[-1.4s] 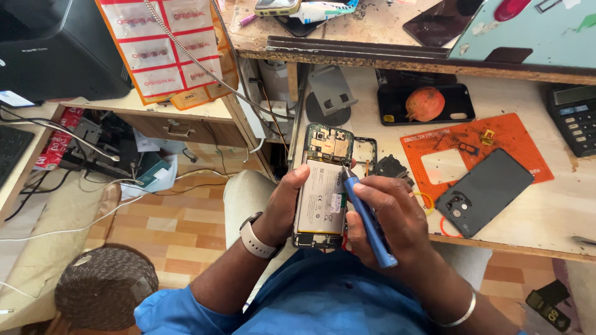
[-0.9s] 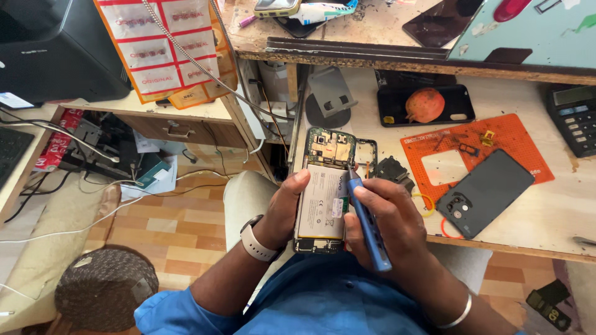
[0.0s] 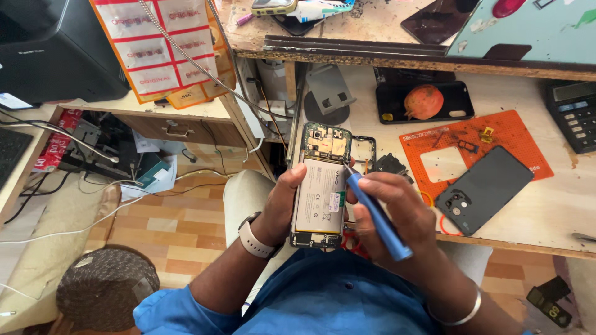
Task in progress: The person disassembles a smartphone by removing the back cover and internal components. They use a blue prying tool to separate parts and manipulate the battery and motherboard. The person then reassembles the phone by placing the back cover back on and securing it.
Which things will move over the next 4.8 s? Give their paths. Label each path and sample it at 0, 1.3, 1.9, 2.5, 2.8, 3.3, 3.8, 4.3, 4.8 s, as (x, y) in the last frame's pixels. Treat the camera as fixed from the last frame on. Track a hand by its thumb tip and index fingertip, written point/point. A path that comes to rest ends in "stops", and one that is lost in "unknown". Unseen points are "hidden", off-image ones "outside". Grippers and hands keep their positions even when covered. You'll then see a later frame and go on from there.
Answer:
opened smartphone body with battery: (320, 187) (323, 189) (323, 185) (321, 193) (326, 195) (339, 202) (336, 204) (337, 203) (333, 195)
blue prying tool: (378, 214) (381, 218) (359, 217) (397, 233) (431, 204) (395, 192) (389, 203) (396, 195) (455, 198)
green phone motherboard: (327, 142) (329, 145) (328, 141) (331, 149) (337, 152) (351, 167) (349, 164) (351, 162) (344, 154)
left hand: (301, 161)/(348, 163) (302, 164)/(348, 166) (301, 163)/(343, 163) (300, 166)/(353, 169) (303, 174)/(356, 175) (325, 199)/(359, 203) (321, 195)/(360, 195) (320, 192)/(359, 203) (313, 180)/(356, 190)
right hand: (360, 205)/(364, 183) (361, 208)/(368, 183) (344, 211)/(340, 186) (376, 217)/(385, 187) (422, 198)/(405, 177) (380, 184)/(381, 163) (370, 188)/(370, 172) (375, 191)/(382, 189) (483, 169)/(440, 177)

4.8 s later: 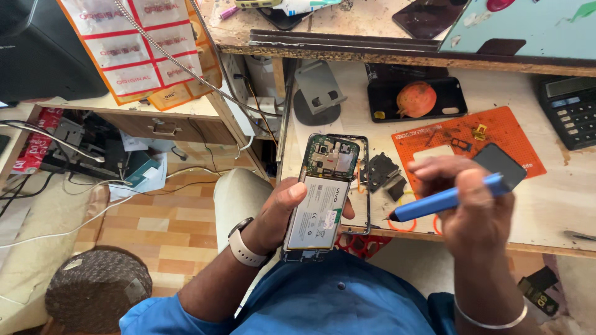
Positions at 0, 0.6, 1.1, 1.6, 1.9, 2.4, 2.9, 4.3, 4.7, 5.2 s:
opened smartphone body with battery: (321, 198) (317, 196) (315, 196) (313, 192) (312, 193) (312, 192) (311, 191) (299, 181) stops
blue prying tool: (445, 199) (406, 196) (380, 194) (338, 219) (331, 218) (331, 216) (366, 255) (373, 127) (369, 107) (360, 118)
green phone motherboard: (332, 155) (328, 153) (328, 153) (325, 149) (324, 149) (320, 144) (313, 150) (359, 168) stops
left hand: (300, 183)/(345, 192) (296, 179)/(343, 189) (295, 181)/(343, 190) (290, 172)/(334, 184) (291, 173)/(334, 187) (288, 165)/(335, 167) (286, 150)/(338, 164) (261, 139)/(313, 137) (263, 139)/(319, 136) (262, 139)/(318, 135)
right hand: (473, 170)/(430, 178) (397, 204)/(399, 178) (367, 204)/(369, 179) (327, 225)/(326, 206) (327, 227)/(313, 210) (336, 225)/(316, 213) (345, 265)/(351, 227) (361, 148)/(360, 117) (360, 118)/(360, 92) (357, 131)/(361, 108)

